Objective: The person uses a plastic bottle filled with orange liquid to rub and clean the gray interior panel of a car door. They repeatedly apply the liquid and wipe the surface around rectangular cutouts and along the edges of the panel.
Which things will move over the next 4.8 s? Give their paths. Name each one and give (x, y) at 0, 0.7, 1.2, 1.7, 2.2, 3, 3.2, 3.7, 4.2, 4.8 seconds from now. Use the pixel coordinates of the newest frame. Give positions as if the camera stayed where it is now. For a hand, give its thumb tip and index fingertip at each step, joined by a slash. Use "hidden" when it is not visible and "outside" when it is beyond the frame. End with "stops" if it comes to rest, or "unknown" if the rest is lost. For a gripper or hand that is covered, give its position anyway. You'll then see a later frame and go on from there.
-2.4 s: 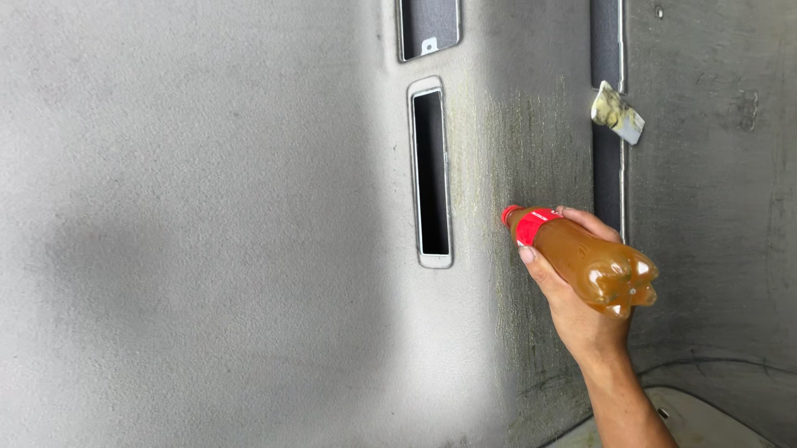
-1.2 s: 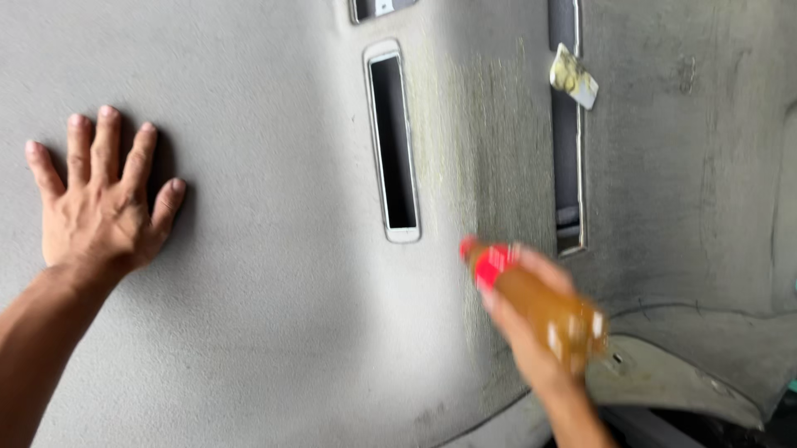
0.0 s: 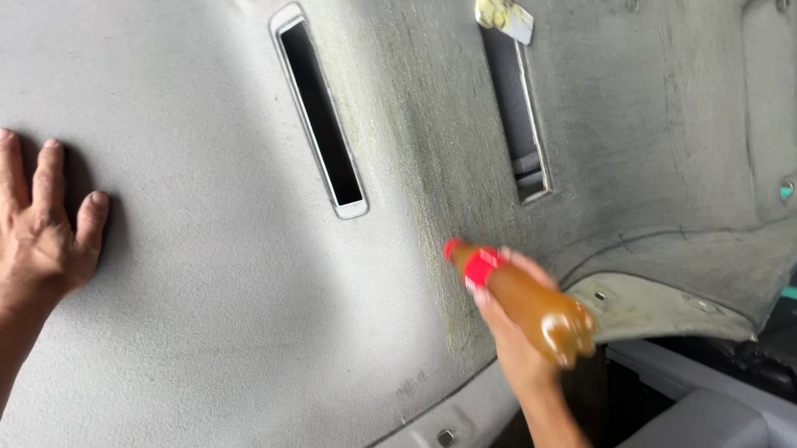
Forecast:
plastic bottle of orange liquid with red cap: (523, 299) (378, 228) (306, 15) outside outside (491, 4) outside outside outside outside
right hand: (479, 312)/(506, 277) (357, 252)/(345, 201) (300, 98)/(314, 51) (326, 35)/outside outside outside outside outside outside outside

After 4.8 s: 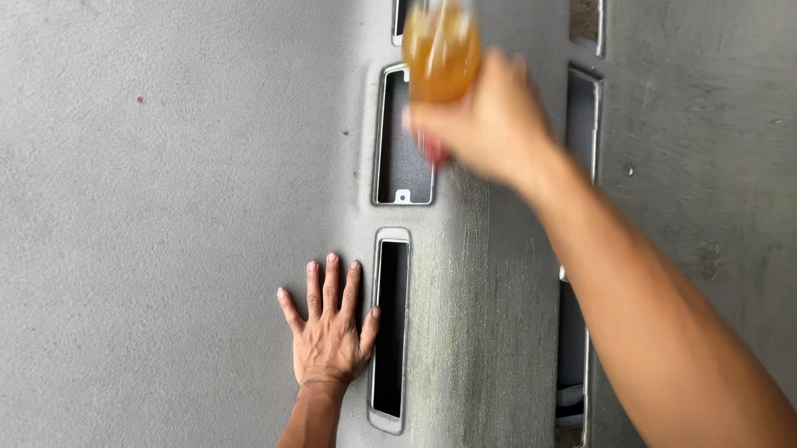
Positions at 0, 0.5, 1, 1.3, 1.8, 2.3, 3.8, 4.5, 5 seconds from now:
plastic bottle of orange liquid with red cap: (440, 68) (441, 242) (505, 239) (526, 226) (477, 297) (585, 257) (601, 123) (613, 263) (604, 266)
left hand: (377, 309)/(356, 264) (378, 300)/(356, 255) (375, 300)/(353, 254) (373, 296)/(352, 251) (374, 293)/(355, 247) (378, 298)/(358, 255) (377, 306)/(360, 262) (378, 299)/(360, 256) (379, 292)/(362, 249)
right hand: (415, 122)/(434, 86) (413, 241)/(435, 187) (450, 230)/(482, 191) (472, 226)/(500, 191) (436, 273)/(451, 232) (559, 241)/(570, 218) (562, 141)/(571, 137) (583, 229)/(600, 210) (571, 233)/(592, 213)

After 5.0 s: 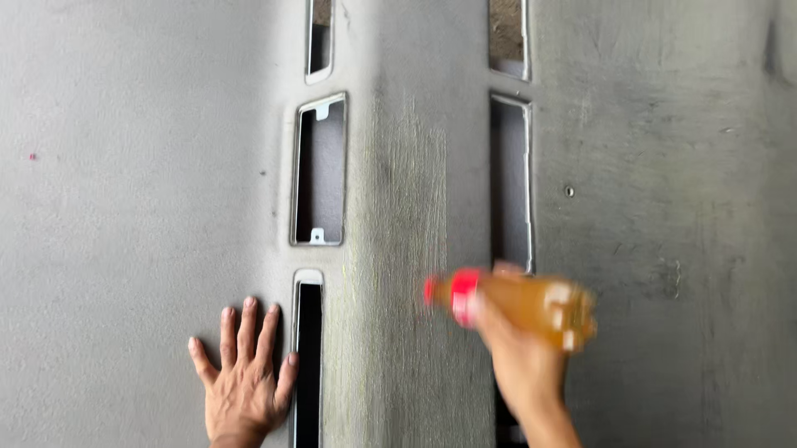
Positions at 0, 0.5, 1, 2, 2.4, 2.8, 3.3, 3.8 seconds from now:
plastic bottle of orange liquid with red cap: (513, 305) (536, 317) (551, 290) (522, 242) (551, 81) (559, 142) (567, 288) (552, 396)
left hand: (293, 350)/(269, 305) (292, 355)/(268, 311) (292, 356)/(268, 311) (292, 372)/(269, 325) (287, 378)/(265, 332) (288, 370)/(265, 325) stops
right hand: (474, 272)/(499, 245) (503, 282)/(519, 259) (516, 272)/(532, 249) (483, 224)/(502, 208) (510, 78)/(518, 79) (521, 153)/(535, 150) (528, 280)/(555, 258) (508, 379)/(526, 348)

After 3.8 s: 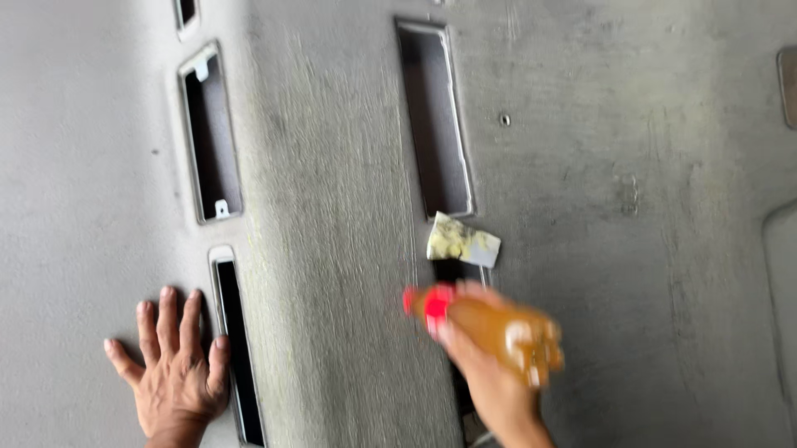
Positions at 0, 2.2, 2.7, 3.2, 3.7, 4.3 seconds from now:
plastic bottle of orange liquid with red cap: (488, 327) (504, 225) (539, 194) (476, 206) (503, 184) (515, 244)
left hand: (221, 341)/(189, 300) (117, 276)/(47, 251) (194, 293)/(162, 262) stops
right hand: (441, 318)/(459, 283) (464, 229)/(490, 204) (500, 196)/(519, 177) (434, 221)/(457, 195) (466, 188)/(483, 168) (492, 253)/(505, 225)

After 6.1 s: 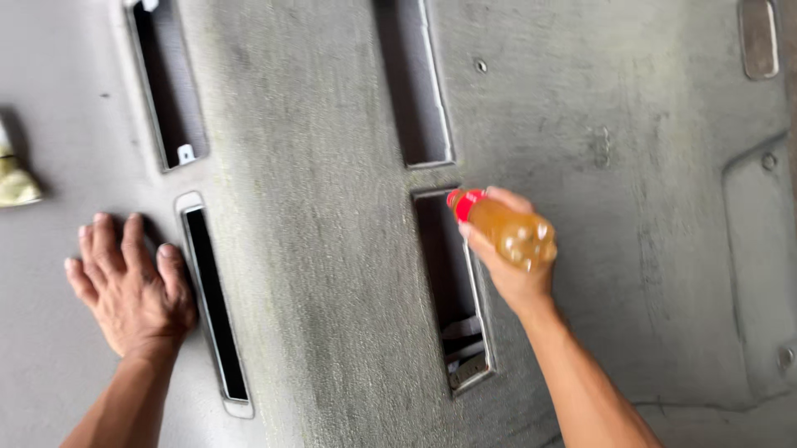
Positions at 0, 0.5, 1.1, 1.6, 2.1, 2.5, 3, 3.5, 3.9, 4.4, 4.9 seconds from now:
plastic bottle of orange liquid with red cap: (504, 228) (526, 37) (499, 55) outside (536, 94) (512, 101) (521, 84) (489, 31) (531, 31) outside outside
right hand: (466, 228)/(492, 194) (484, 39)/(514, 18) (458, 76)/(478, 42) outside (486, 107)/(508, 73) (474, 122)/(496, 84) (475, 91)/(495, 57) (451, 62)/(470, 27) (494, 39)/(516, 14) outside outside

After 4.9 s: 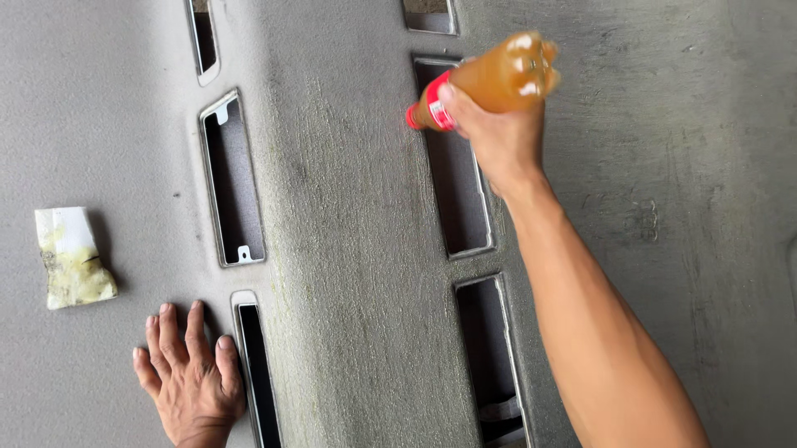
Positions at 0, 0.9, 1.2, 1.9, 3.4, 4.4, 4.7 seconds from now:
plastic bottle of orange liquid with red cap: (486, 83) (520, 245) (518, 337) (539, 352) outside outside outside
left hand: (224, 340)/(192, 305) (223, 338)/(192, 302) (222, 334)/(189, 299) (220, 331)/(184, 297) (165, 403)/(150, 351) (173, 404)/(161, 351) (175, 408)/(165, 355)
right hand: (448, 95)/(464, 81) (481, 249)/(500, 219) (475, 341)/(489, 303) (510, 352)/(523, 321) outside outside outside

